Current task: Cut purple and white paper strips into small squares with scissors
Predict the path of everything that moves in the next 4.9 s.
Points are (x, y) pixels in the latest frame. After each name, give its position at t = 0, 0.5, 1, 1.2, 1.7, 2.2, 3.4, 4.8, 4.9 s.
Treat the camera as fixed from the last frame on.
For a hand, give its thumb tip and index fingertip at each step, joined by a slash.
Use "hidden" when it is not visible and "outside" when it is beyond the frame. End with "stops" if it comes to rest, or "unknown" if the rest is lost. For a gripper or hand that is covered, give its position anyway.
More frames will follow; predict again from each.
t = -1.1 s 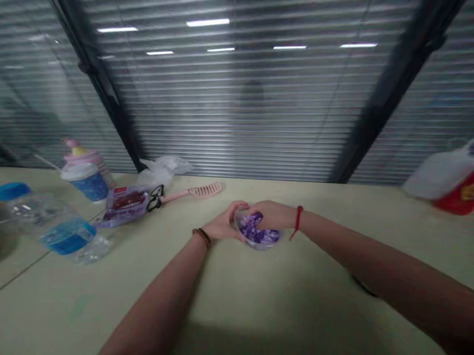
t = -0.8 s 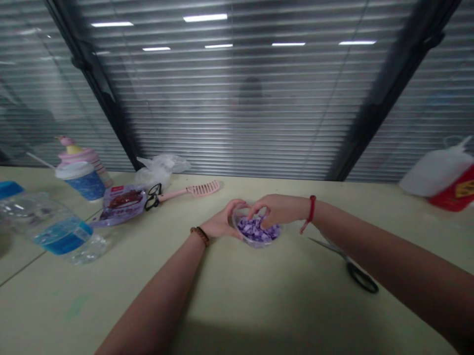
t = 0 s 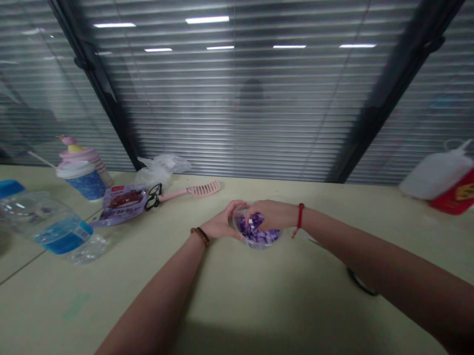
right hand: (255, 231)/(247, 226) (260, 242)/(245, 232) (256, 225)/(248, 219) (261, 229)/(248, 218) (243, 235)/(242, 232) (250, 216)/(246, 211) (249, 228)/(248, 224) (248, 217)/(248, 213) (249, 215)/(249, 211)

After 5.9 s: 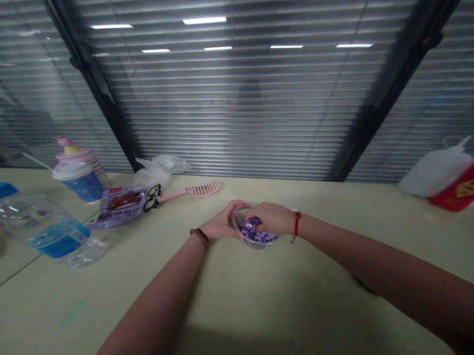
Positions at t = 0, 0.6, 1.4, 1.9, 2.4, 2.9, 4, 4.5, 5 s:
right hand: (249, 229)/(248, 225) (256, 220)/(250, 217) (257, 235)/(251, 234) (262, 219)/(247, 208) (262, 232)/(244, 212) (251, 230)/(245, 219) (255, 222)/(252, 219) (259, 231)/(250, 221) (244, 238)/(245, 233)

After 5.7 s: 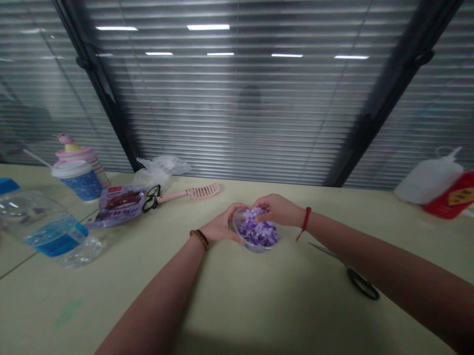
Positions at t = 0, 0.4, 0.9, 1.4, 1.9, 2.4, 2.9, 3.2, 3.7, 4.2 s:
purple and white paper pieces: (257, 230) (257, 234) (254, 234) (256, 233) (251, 236) (256, 238) (253, 238) (259, 234) (248, 236) (248, 237)
right hand: (253, 218)/(253, 216) (253, 225)/(254, 222) (249, 232)/(250, 227) (255, 225)/(250, 213) (250, 238)/(250, 233) (247, 225)/(247, 222) (247, 235)/(246, 232) (252, 222)/(249, 215) (245, 243)/(245, 233) (242, 235)/(241, 229)

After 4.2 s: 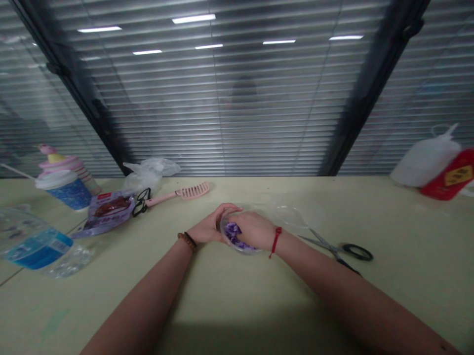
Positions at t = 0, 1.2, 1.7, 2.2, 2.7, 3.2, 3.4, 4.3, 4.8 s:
purple and white paper pieces: (236, 235) (237, 236) (246, 233) (245, 231) (246, 237) (242, 235) (246, 232) (247, 233) (242, 238)
right hand: (229, 233)/(229, 227) (230, 237)/(232, 231) (240, 223)/(243, 220) (238, 222)/(238, 218) (230, 225)/(228, 221) (232, 235)/(233, 231) (241, 227)/(235, 220) (237, 221)/(236, 218) (246, 247)/(241, 242)

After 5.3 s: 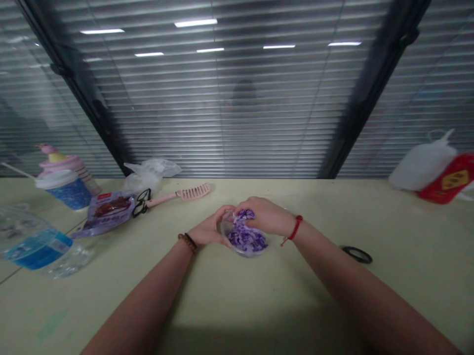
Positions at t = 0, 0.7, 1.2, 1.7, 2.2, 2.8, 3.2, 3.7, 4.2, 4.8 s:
purple and white paper pieces: (246, 235) (242, 240) (247, 236) (241, 235) (243, 239) (243, 238) (237, 239) (247, 236) (236, 239) (248, 237)
right hand: (243, 223)/(235, 217) (241, 244)/(235, 239) (242, 228)/(242, 226) (241, 247)/(235, 233) (237, 237)/(237, 234) (233, 230)/(234, 221) (229, 244)/(229, 239) (238, 223)/(238, 219) (235, 247)/(233, 238) (241, 227)/(239, 221)

